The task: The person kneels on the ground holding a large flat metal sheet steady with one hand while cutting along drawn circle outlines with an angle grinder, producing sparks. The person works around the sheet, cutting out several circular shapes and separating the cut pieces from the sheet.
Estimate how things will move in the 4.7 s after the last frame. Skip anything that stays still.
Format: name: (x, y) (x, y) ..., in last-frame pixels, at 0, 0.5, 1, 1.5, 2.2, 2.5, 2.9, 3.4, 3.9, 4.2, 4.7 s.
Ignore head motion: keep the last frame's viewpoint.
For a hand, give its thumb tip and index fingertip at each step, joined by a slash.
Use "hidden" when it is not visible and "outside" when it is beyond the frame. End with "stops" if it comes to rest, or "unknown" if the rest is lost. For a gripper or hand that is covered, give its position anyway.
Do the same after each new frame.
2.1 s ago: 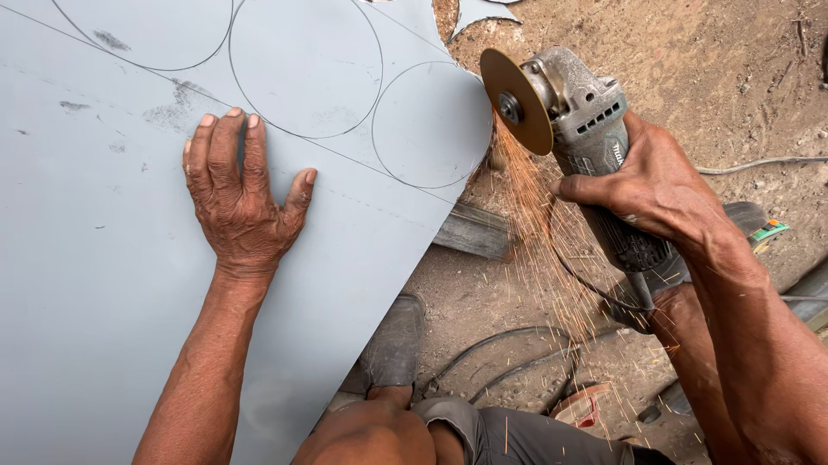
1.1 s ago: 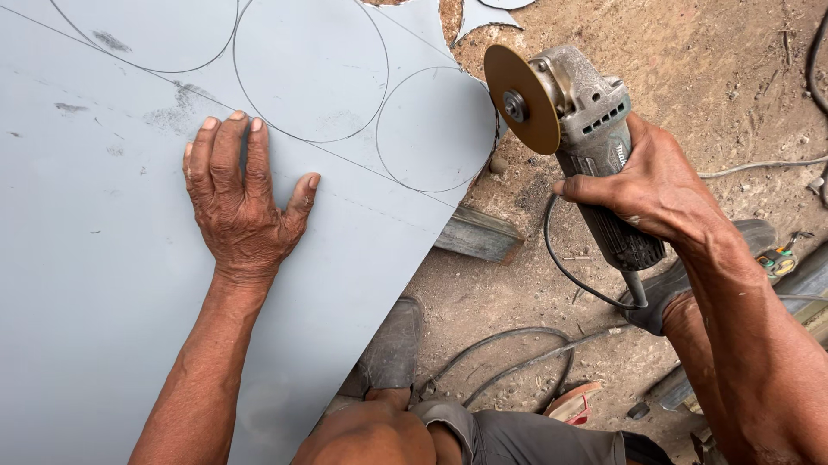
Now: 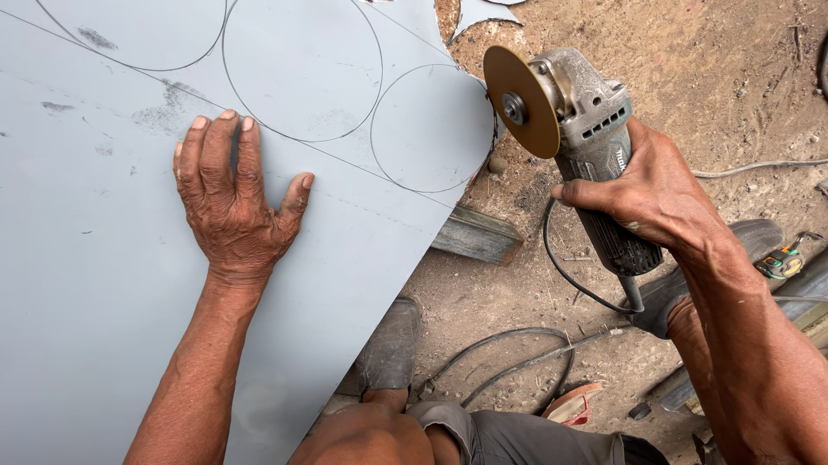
angle grinder: (590, 152) (585, 158) (578, 154) (589, 151) (584, 145) (585, 146) (583, 146) (578, 141) (580, 139) (598, 139) (713, 269)
left hand: (310, 174)/(254, 126) (311, 177)/(259, 131) (308, 181)/(255, 134) (313, 181)/(260, 135) (308, 182)/(254, 137) (306, 183)/(251, 138) (304, 184)/(249, 137) (303, 185)/(246, 139) (303, 186)/(246, 141) (306, 184)/(248, 139) (267, 223)/(201, 175)
right hand: (567, 198)/(594, 146) (559, 203)/(581, 147) (557, 202)/(575, 144) (568, 204)/(589, 144) (562, 197)/(589, 135) (563, 199)/(591, 134) (561, 200)/(594, 128) (555, 198)/(585, 127) (558, 193)/(590, 125) (574, 196)/(604, 121) (638, 323)/(705, 198)

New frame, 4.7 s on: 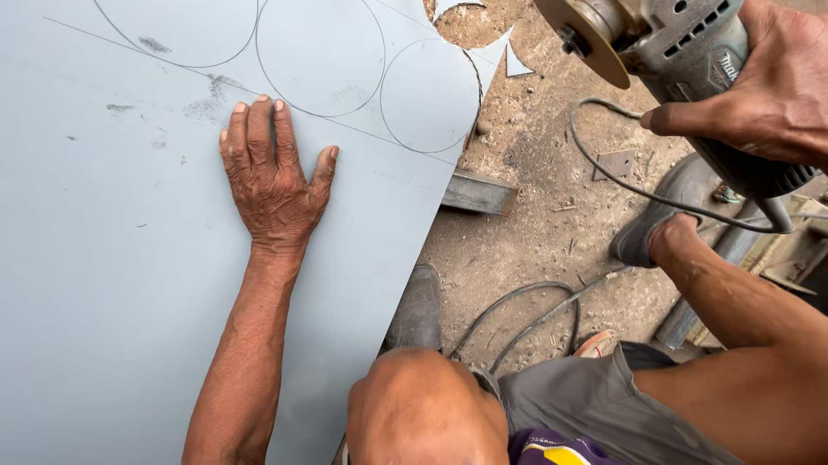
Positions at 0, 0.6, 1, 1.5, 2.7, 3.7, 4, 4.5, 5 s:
angle grinder: (692, 71) (599, 79) (582, 63) (574, 59) (572, 57) (572, 52) (571, 47) stops
left hand: (334, 149)/(281, 108) (341, 131)/(290, 94) (353, 118)/(304, 84) (353, 117)/(304, 82) (351, 119)/(302, 85) stops
right hand: (649, 136)/(675, 24) (583, 118)/(600, 66) (576, 99)/(579, 50) (567, 97)/(571, 44) (566, 97)/(567, 45) (565, 93)/(575, 40) (564, 89)/(577, 30) stops

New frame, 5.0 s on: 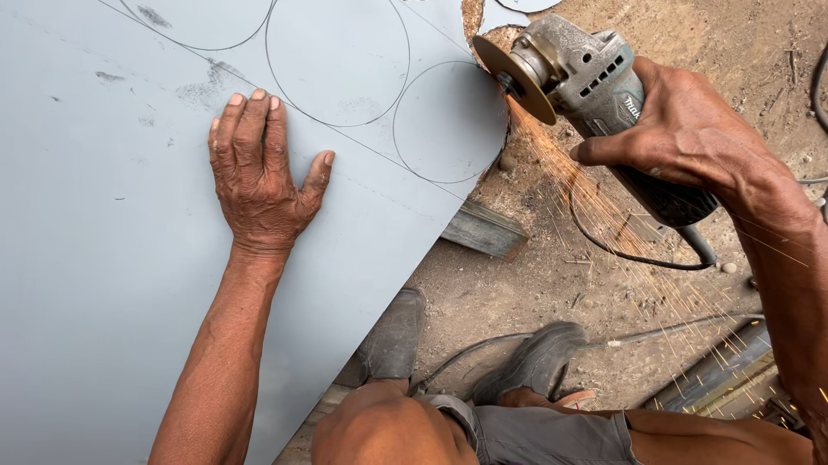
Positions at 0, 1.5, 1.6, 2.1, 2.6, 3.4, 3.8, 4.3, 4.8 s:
angle grinder: (605, 114) (588, 191) (585, 193) (574, 199) (569, 202) (574, 194) (574, 192) (576, 189) (584, 183)
right hand: (588, 164)/(617, 93) (565, 233)/(585, 197) (558, 234)/(579, 198) (548, 234)/(568, 204) (545, 237)/(580, 207) (547, 231)/(572, 197) (545, 229)/(571, 191) (547, 229)/(572, 187) (560, 226)/(587, 184)

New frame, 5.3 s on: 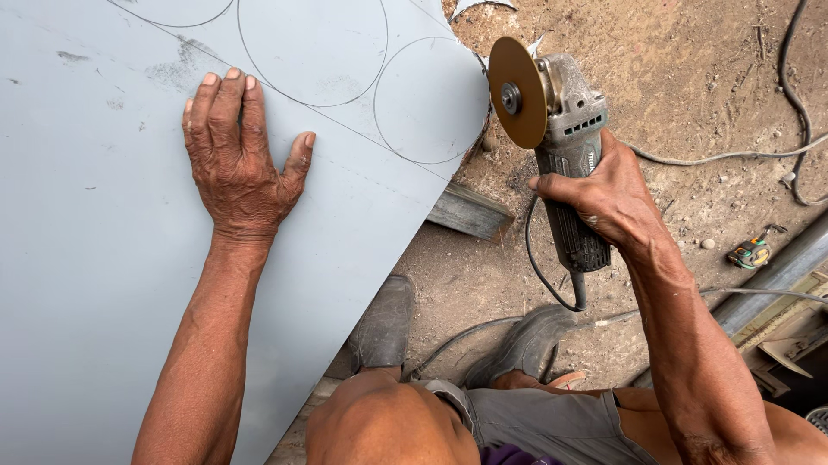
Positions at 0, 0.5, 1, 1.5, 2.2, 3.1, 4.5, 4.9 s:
angle grinder: (563, 149) (564, 140) (568, 135) (574, 129) (572, 128) (573, 109) (579, 107) (581, 100)
right hand: (541, 189)/(569, 143) (541, 182)/(566, 134) (544, 178)/(576, 123) (550, 174)/(585, 121) (553, 170)/(579, 115) (555, 154)/(575, 98) (562, 152)/(581, 98) (564, 148)/(583, 85)

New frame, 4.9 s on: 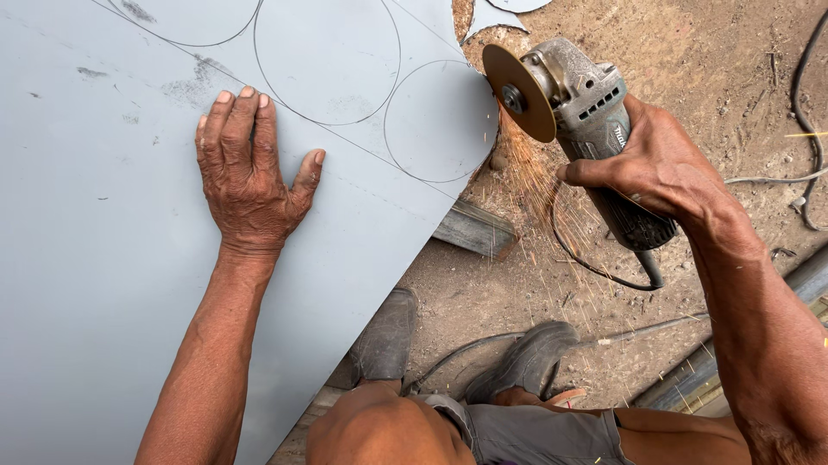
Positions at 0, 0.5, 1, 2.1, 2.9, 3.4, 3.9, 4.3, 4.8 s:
angle grinder: (590, 133) (593, 127) (589, 118) (580, 105) (588, 154) (584, 147) (623, 167) (800, 371) (766, 418)
pointed sheet metal offcut: hidden hidden hidden hidden hidden hidden (514, 92) (514, 92) (502, 120)
left hand: (320, 149)/(269, 103) (318, 150)/(269, 104) (320, 149)/(268, 103) (319, 148)/(267, 100) (322, 150)/(270, 104) (321, 148)/(270, 103) (321, 152)/(270, 107) (479, 125)/(472, 93) (536, 84)/(542, 49)
right hand: (572, 181)/(593, 117) (572, 173)/(594, 111) (571, 167)/(594, 107) (560, 151)/(587, 87) (562, 198)/(593, 149) (561, 192)/(594, 150) (602, 216)/(623, 174) (776, 395)/(759, 368) unknown

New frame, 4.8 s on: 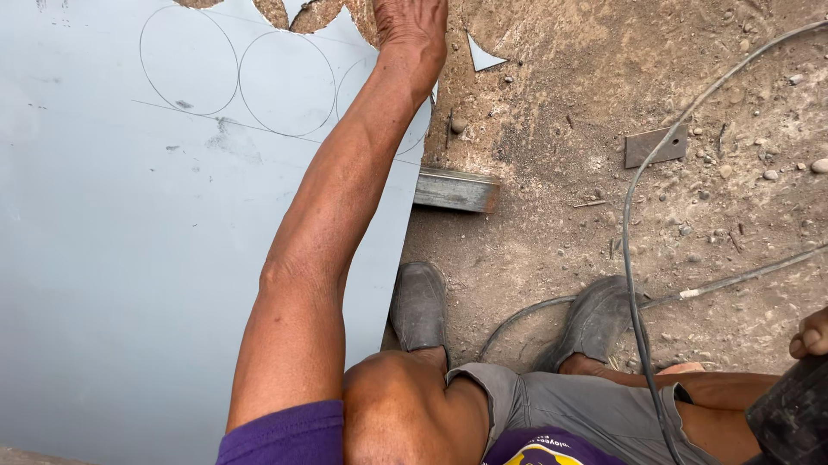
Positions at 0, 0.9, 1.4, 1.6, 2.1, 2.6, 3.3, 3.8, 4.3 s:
angle grinder: (809, 300) (784, 413) (784, 410) (783, 399) (780, 395) (772, 389) (766, 385) (768, 375) (769, 366)
pointed sheet metal offcut: (435, 85) (429, 68) (429, 67) (435, 71) (429, 69) stops
left hand: (435, 45)/(425, 16) (437, 56)/(427, 17) (426, 63)/(426, 51) (430, 55)/(433, 39) (424, 61)/(430, 46) (420, 60)/(422, 53) unknown

